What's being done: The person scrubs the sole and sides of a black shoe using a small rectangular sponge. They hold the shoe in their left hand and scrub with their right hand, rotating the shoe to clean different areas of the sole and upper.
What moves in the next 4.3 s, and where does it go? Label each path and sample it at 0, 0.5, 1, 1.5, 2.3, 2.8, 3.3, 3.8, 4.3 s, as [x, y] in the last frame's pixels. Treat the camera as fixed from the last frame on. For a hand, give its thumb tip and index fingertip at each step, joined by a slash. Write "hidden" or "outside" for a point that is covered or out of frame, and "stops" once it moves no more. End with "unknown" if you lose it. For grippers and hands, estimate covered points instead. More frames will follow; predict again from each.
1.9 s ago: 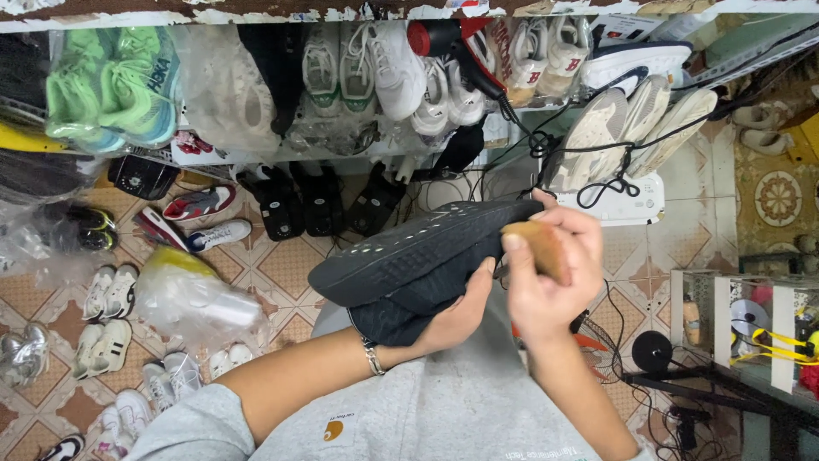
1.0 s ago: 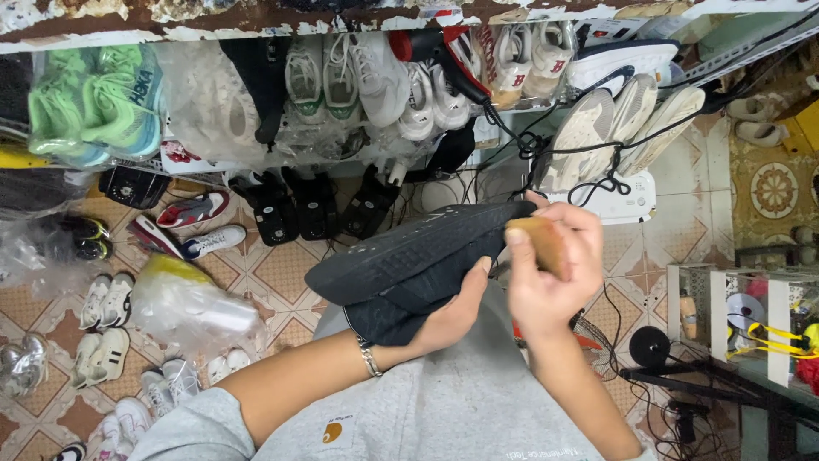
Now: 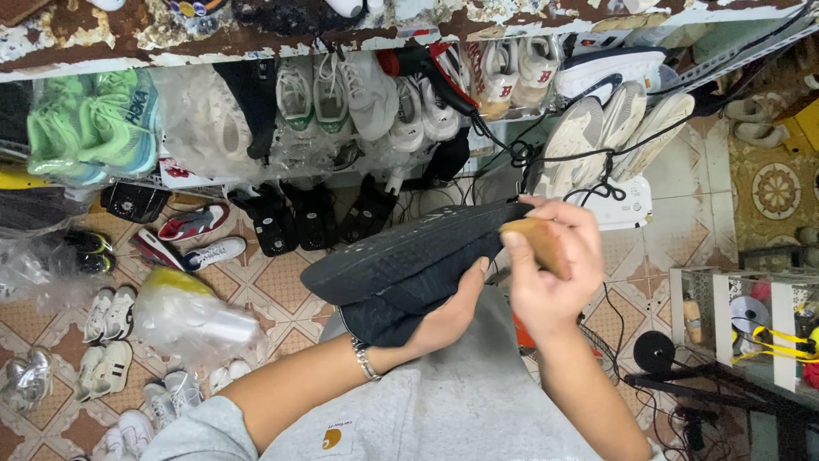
black knit shoe: [407, 269] [417, 276] [409, 298] [445, 283] [498, 301] [450, 286] [456, 270] [455, 295] [448, 318]
small tan rectangular sponge: [540, 245] [539, 266] [532, 300] [586, 265] [652, 299] [606, 312] [651, 404] [631, 445] [628, 435]
left hand: [501, 268]/[480, 235] [496, 285]/[476, 248] [499, 322]/[483, 280] [538, 289]/[519, 248] [587, 310]/[581, 270] [531, 304]/[538, 270] [522, 307]/[502, 304] [465, 341]/[511, 339] [479, 377]/[521, 368]
right hand: [507, 227]/[516, 231] [510, 240]/[516, 244] [509, 273]/[517, 276] [550, 247]/[558, 249] [617, 276]/[625, 278] [576, 284]/[583, 288] [642, 367]/[653, 372] [595, 414]/[601, 414] [611, 394]/[587, 381]

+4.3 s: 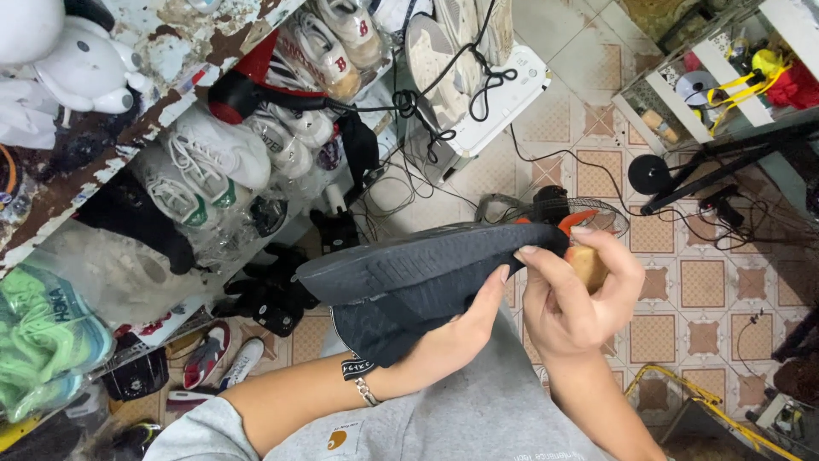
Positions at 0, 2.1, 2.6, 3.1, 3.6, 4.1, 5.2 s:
black knit shoe: [416, 282] [441, 281] [448, 273] [449, 273] [449, 267] [443, 277] [467, 246]
small tan rectangular sponge: [585, 268] [616, 262] [605, 239] [611, 253] [616, 266] hidden [648, 250]
left hand: [473, 309]/[499, 277] [504, 300]/[529, 287] [539, 282]/[539, 263] [538, 286]/[539, 275] [532, 286]/[537, 278] [495, 282]/[524, 280] [527, 268]/[507, 274]
right hand: [554, 246]/[529, 250] [593, 248]/[563, 246] [593, 252]/[571, 255] [591, 258]/[580, 260] [589, 251]/[562, 254] [602, 256]/[577, 257] [659, 244]/[672, 219]

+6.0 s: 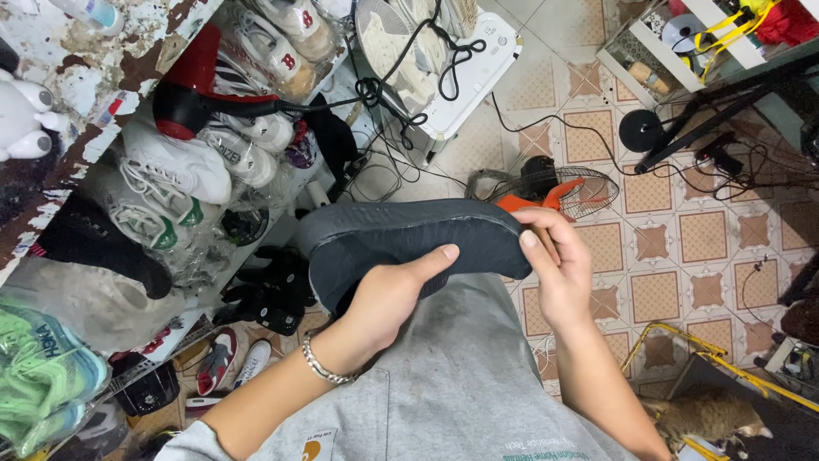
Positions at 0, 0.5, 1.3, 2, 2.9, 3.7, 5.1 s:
black knit shoe: [412, 239] [428, 247] [430, 246] [421, 249] [420, 244] [477, 271] [439, 334]
small tan rectangular sponge: [543, 242] [524, 245] [553, 263] [563, 278] hidden hidden hidden
left hand: [458, 248]/[451, 257] [431, 244]/[428, 242] [413, 255]/[418, 248] [409, 288]/[409, 262] [397, 280]/[414, 253] [416, 303]/[368, 319] [478, 255]/[452, 173]
right hand: [527, 233]/[519, 217] [545, 213]/[508, 213] [589, 251]/[534, 231] [516, 270]/[541, 234] [548, 241]/[532, 223] [552, 186]/[533, 182] [495, 211]/[482, 240]

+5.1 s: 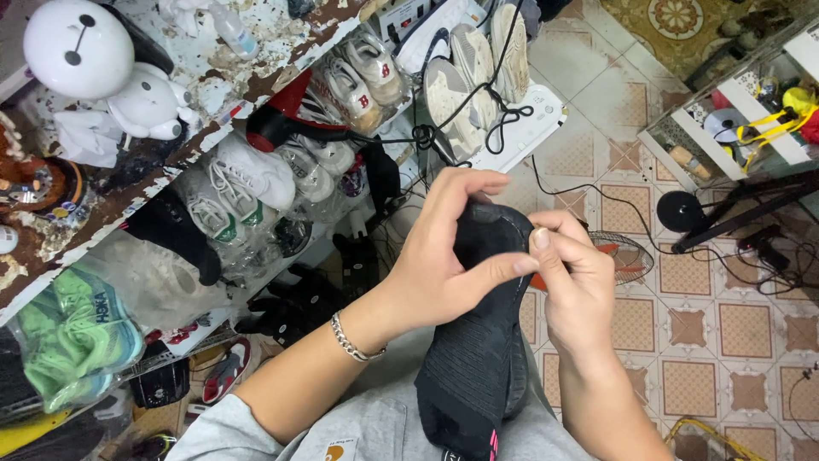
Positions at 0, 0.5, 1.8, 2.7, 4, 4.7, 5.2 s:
left hand: [525, 256]/[509, 188] [492, 260]/[498, 187] [491, 250]/[490, 192] [504, 241]/[510, 222] [507, 244]/[511, 235] [501, 241]/[503, 235] [500, 243]/[504, 236]
right hand: [538, 235]/[521, 262] [534, 236]/[513, 256] [545, 281]/[554, 230] [526, 243]/[543, 243] [528, 236]/[537, 244] [523, 244]/[527, 254] [525, 243]/[532, 245]

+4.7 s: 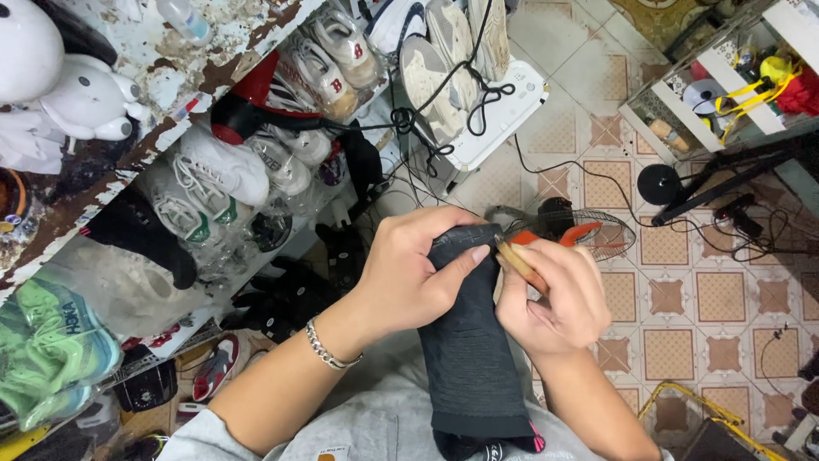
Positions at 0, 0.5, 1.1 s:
small tan rectangular sponge: [522, 266] [530, 260] [565, 231]
right hand: [508, 241]/[512, 251] [510, 240]/[517, 243] [534, 231]/[523, 219]

